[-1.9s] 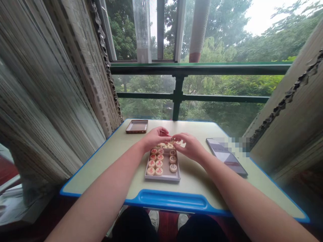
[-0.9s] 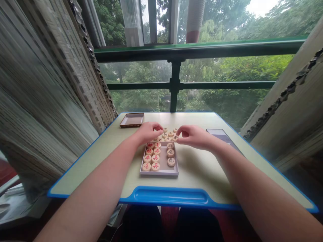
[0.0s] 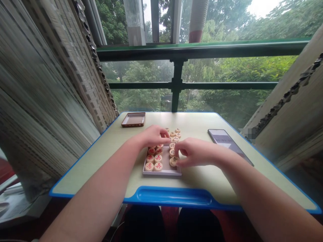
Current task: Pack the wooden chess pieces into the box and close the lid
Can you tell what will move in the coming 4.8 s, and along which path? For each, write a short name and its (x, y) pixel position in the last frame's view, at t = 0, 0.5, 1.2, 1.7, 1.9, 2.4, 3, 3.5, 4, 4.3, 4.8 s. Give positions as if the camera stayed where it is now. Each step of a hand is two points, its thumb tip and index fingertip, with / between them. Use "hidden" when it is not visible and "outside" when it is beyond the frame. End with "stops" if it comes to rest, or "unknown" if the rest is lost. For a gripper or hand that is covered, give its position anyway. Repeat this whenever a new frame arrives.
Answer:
round wooden chess piece with black character: hidden hidden hidden hidden hidden (179, 135) (178, 151) (174, 165) stops
left hand: (171, 141)/(169, 140) (170, 153)/(176, 137) (169, 162)/(178, 144) (167, 160)/(178, 142) (167, 143)/(175, 134) (160, 132)/(165, 132) (167, 135)/(171, 135) stops
right hand: (179, 163)/(178, 158) (178, 162)/(179, 158) (176, 162)/(184, 162) (177, 156)/(181, 159) (185, 134)/(182, 133) (183, 139)/(178, 136) (181, 154)/(178, 149) (180, 173)/(176, 166) (180, 174)/(176, 167) (180, 170)/(174, 168) (179, 167)/(173, 172)

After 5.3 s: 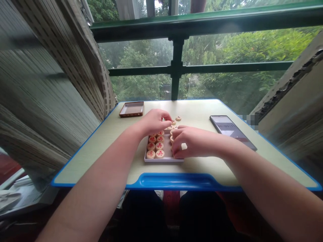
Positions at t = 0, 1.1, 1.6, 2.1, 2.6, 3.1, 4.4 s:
left hand: (170, 123)/(171, 124) (159, 124)/(160, 124) (155, 124)/(158, 124) (161, 124)/(158, 124) (156, 119)/(160, 118) (166, 125)/(163, 123) (154, 125)/(163, 119)
right hand: (178, 154)/(175, 157) (180, 127)/(176, 126) (178, 126)/(169, 125) (182, 125)/(172, 128) (183, 125)/(171, 122) (182, 125)/(173, 126) (177, 123)/(171, 122)

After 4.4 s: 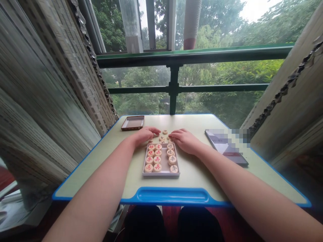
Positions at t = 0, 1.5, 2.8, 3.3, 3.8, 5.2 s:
round wooden chess piece with black character: hidden (178, 134) (174, 164) (174, 164) (173, 166) (173, 167)
left hand: (152, 138)/(161, 133) (155, 136)/(160, 135) (162, 131)/(160, 136) (162, 128)/(161, 136) (162, 128)/(160, 136) (161, 144)/(165, 133)
right hand: (173, 138)/(168, 136) (178, 134)/(177, 132) (178, 170)/(172, 169) (177, 169)/(172, 169) (175, 163)/(170, 162) (175, 158)/(172, 158)

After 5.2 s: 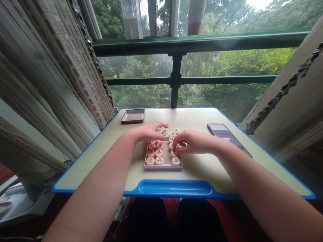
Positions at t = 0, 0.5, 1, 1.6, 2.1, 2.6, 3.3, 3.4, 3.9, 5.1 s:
round wooden chess piece with black character: hidden hidden hidden (175, 133) (166, 138) (166, 139) (165, 142) (166, 142) (166, 142) hidden
left hand: (163, 138)/(167, 127) (170, 145)/(170, 128) (171, 144)/(170, 130) (165, 134)/(167, 136) (161, 133)/(166, 136) (162, 134)/(165, 137) (157, 132)/(164, 134) (157, 132)/(164, 134) (155, 132)/(162, 135) (153, 133)/(159, 132)
right hand: (178, 152)/(175, 151) (177, 143)/(173, 143) (178, 135)/(174, 137) (176, 132)/(176, 131) (169, 139)/(167, 137) (168, 141)/(165, 140) (166, 139)/(166, 140) (165, 140)/(165, 142) (166, 143)/(166, 144) (164, 141)/(164, 141)

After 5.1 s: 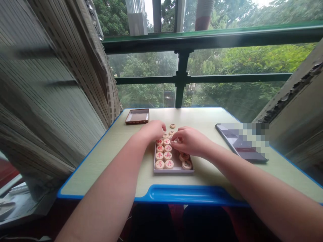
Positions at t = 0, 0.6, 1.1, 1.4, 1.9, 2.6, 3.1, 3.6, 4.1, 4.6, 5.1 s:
round wooden chess piece with black character: hidden hidden hidden hidden (180, 130) (174, 141) stops
left hand: (160, 134)/(165, 133) (168, 132)/(165, 129) (170, 132)/(167, 130) (171, 133)/(169, 129) (171, 132)/(170, 129) (168, 126)/(168, 126) (168, 128)/(168, 128) (167, 139)/(173, 130) (164, 134)/(169, 131) (166, 133)/(168, 131) (168, 134)/(167, 130)
right hand: (173, 143)/(172, 143) (182, 134)/(175, 136) (183, 133)/(176, 134) (181, 131)/(182, 131) (179, 132)/(179, 130) (176, 144)/(171, 137) (175, 144)/(171, 141) (175, 144)/(172, 141) (189, 136)/(182, 135) (189, 139)/(184, 137) (186, 132)/(188, 129)

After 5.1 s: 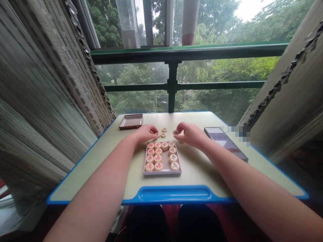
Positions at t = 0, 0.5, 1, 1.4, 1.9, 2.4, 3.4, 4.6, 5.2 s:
round wooden chess piece with black character: (176, 133) (171, 131) (171, 127) (173, 125) (174, 122) (170, 131) (171, 133) (165, 147) (164, 148)
round wooden chess piece with black character: (157, 135) (163, 130) (168, 128) (168, 125) (169, 126) (168, 135) (170, 136) (164, 150) (163, 151)
left hand: (159, 138)/(159, 134) (164, 134)/(163, 128) (171, 130)/(174, 127) (171, 131)/(175, 125) (168, 128)/(172, 126) (168, 135)/(172, 132) (171, 132)/(173, 134) (164, 146)/(162, 150) (164, 147)/(161, 151)
right hand: (175, 135)/(178, 133) (171, 134)/(174, 131) (171, 131)/(172, 128) (171, 130)/(171, 125) (173, 126)/(174, 122) (169, 135)/(171, 132) (171, 138)/(171, 135) (164, 152)/(163, 146) (165, 153)/(162, 147)

